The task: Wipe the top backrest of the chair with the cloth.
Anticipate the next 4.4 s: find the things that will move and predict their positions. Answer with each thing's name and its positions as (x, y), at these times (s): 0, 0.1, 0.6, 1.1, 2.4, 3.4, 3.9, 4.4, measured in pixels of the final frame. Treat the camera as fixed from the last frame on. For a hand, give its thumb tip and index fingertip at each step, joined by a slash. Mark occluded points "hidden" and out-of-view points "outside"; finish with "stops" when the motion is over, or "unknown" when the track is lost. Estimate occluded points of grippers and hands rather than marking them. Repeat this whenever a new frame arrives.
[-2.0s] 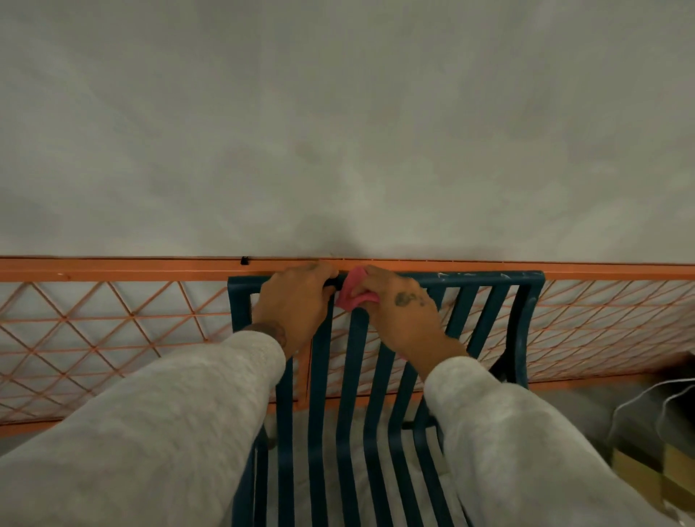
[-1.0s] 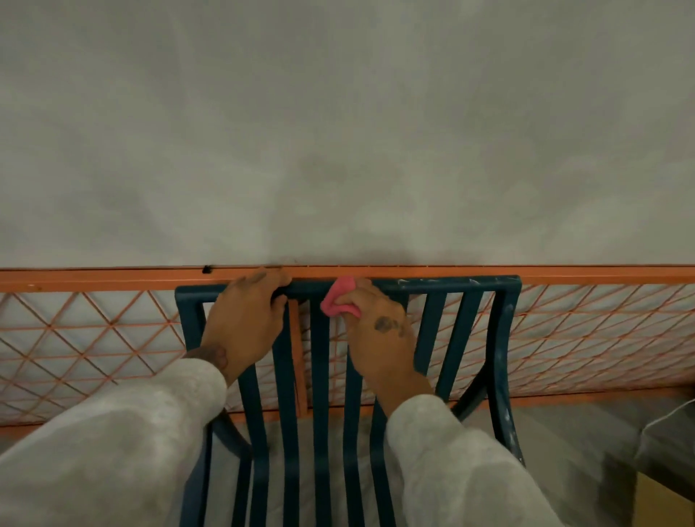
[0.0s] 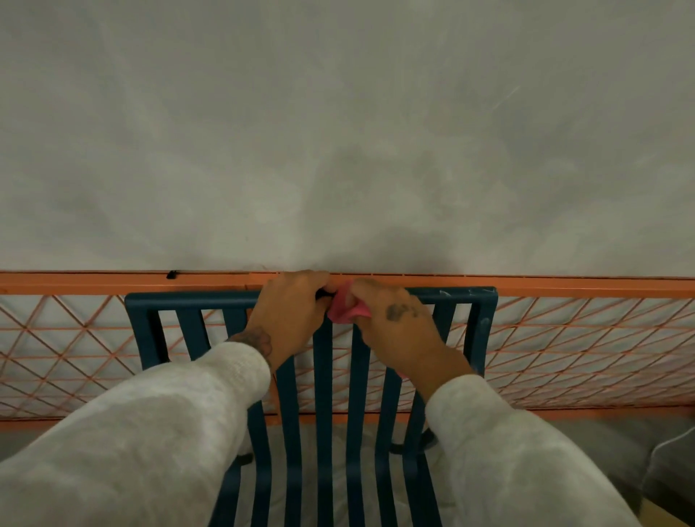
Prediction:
pink cloth: (345, 305) (357, 304) (351, 304) (348, 294) (377, 307) (494, 301) (488, 297) (507, 337)
left hand: (330, 298)/(342, 289) (334, 297)/(338, 284) (330, 298)/(337, 284) (333, 301)/(337, 284) (334, 301)/(331, 286) (412, 301)/(423, 284) stops
right hand: (355, 314)/(343, 312) (371, 314)/(359, 314) (359, 309)/(341, 291) (347, 290)/(338, 284) (394, 314)/(379, 314) (495, 292)/(487, 281) (487, 293)/(488, 281) (510, 311)/(507, 304)

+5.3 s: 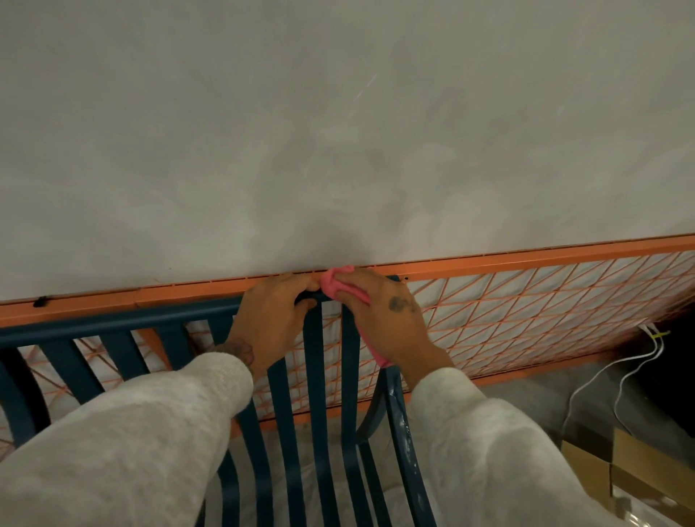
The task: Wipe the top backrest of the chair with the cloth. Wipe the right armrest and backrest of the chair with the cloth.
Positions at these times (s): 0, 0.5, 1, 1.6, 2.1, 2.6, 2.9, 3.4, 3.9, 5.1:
pink cloth: (345, 287) (383, 285) (398, 328) (399, 315) (396, 329) (401, 411) (394, 358) (395, 315) (414, 451) (418, 421)
left hand: (314, 300)/(325, 283) (313, 300)/(321, 280) (321, 297)/(324, 279) (358, 293)/(363, 275) (358, 291)/(361, 275) (358, 290)/(358, 276) (358, 293)/(360, 278) (355, 292)/(358, 277) (356, 293)/(361, 276) (381, 435)/(386, 388)
right hand: (336, 288)/(330, 272) (382, 285)/(374, 277) (394, 318)/(392, 321) (394, 303)/(397, 302) (393, 318)/(395, 320) (397, 391)/(397, 398) (390, 345)/(392, 347) (392, 304)/(396, 301) (407, 435)/(409, 434) (406, 390)/(401, 388)

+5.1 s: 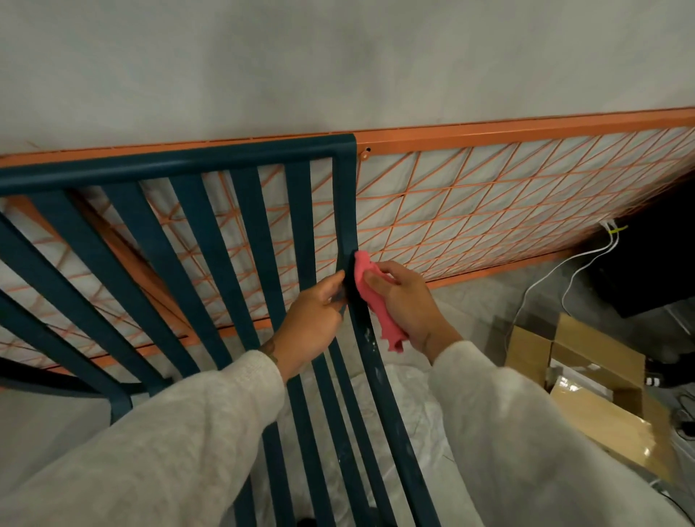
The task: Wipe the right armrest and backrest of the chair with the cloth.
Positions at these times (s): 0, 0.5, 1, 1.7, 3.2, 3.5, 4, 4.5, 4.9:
pink cloth: (378, 300) (409, 383) (375, 375) (397, 456) (361, 387) (419, 511) (433, 511) (420, 488) outside
left hand: (338, 315)/(345, 271) (352, 388)/(360, 334) (355, 422)/(369, 379) (374, 513)/(378, 453) outside/(414, 507) outside/(417, 517) outside/(419, 515) outside/(417, 526) outside
right hand: (365, 269)/(360, 269) (399, 348)/(394, 344) (371, 371)/(366, 368) (389, 436)/(382, 435) (388, 387)/(357, 402) (406, 503)/(389, 507) (418, 494)/(406, 461) (407, 465)/(399, 448) outside

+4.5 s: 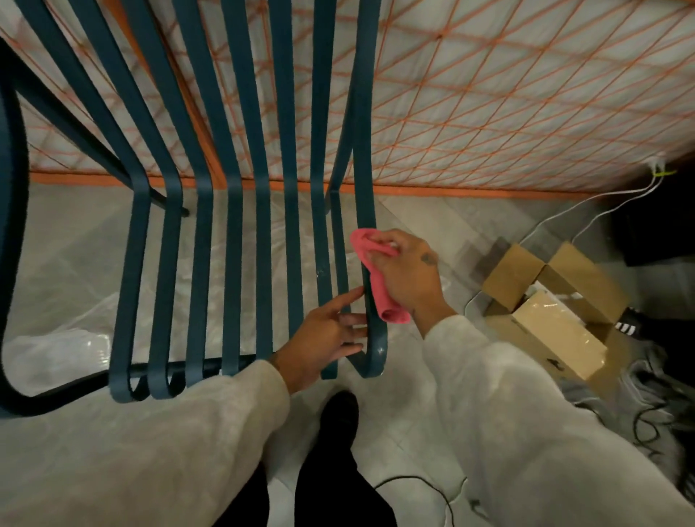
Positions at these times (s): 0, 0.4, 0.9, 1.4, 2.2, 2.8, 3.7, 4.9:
pink cloth: (376, 267) (381, 382) (387, 365) (381, 391) (370, 377) (366, 370) (393, 368) (367, 309)
left hand: (356, 341)/(366, 294) (362, 362)/(369, 311) (362, 372)/(379, 339) (359, 388)/(377, 364) (368, 373)/(372, 353) (353, 376)/(364, 361) (342, 374)/(374, 351) (351, 365)/(372, 338)
right hand: (370, 245)/(367, 236) (377, 377)/(375, 369) (384, 354)/(391, 346) (375, 383)/(382, 379) (368, 374)/(371, 372) (363, 369)/(366, 366) (382, 365)/(393, 359) (368, 302)/(374, 285)

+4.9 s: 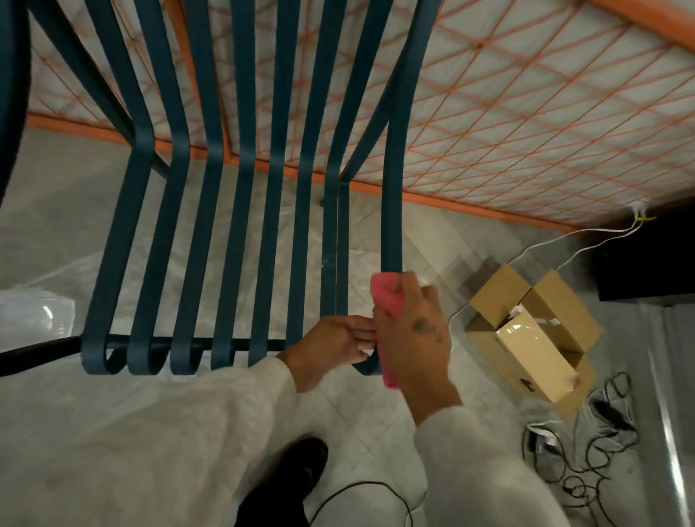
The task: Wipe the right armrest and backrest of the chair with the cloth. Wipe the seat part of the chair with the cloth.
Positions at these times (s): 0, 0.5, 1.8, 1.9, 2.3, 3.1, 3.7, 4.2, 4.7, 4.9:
pink cloth: (386, 305) (387, 268) (470, 303) (470, 303) (385, 296) (347, 293) (360, 288) (379, 356) (352, 340) (369, 350)
left hand: (357, 361)/(381, 336) (362, 364)/(377, 337) (467, 299)/(484, 279) (456, 322)/(461, 300) (379, 333)/(354, 310) (384, 325)/(360, 310) (380, 327)/(357, 310) (355, 368)/(350, 365) (328, 367)/(339, 354) (342, 363)/(351, 350)
right hand: (388, 298)/(396, 282) (389, 249)/(393, 251) (451, 287)/(454, 274) (454, 289)/(454, 275) (381, 295)/(373, 290) (353, 302)/(341, 296) (351, 271)/(341, 264) (370, 343)/(364, 331) (358, 336)/(343, 335) (365, 339)/(351, 338)

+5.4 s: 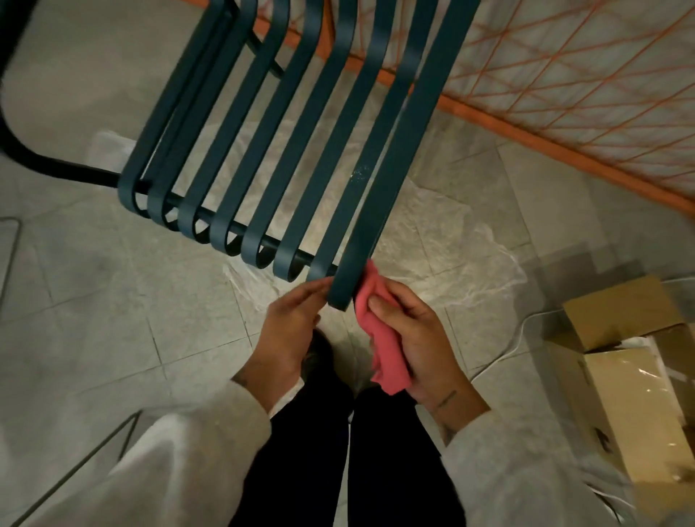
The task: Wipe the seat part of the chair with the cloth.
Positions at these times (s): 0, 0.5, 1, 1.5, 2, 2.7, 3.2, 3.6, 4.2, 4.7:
pink cloth: (381, 329) (337, 347) (344, 328) (393, 218) (423, 163) (455, 45) outside outside outside outside
left hand: (328, 290)/(340, 276) (308, 311)/(340, 267) (304, 317)/(336, 268) (342, 230)/(372, 197) (398, 149)/(415, 102) (436, 56)/(449, 35) outside outside outside unknown
right hand: (369, 302)/(364, 280) (331, 314)/(344, 310) (328, 311)/(344, 302) (380, 178)/(404, 179) (414, 121)/(423, 118) (441, 35)/(425, 15) outside outside outside unknown

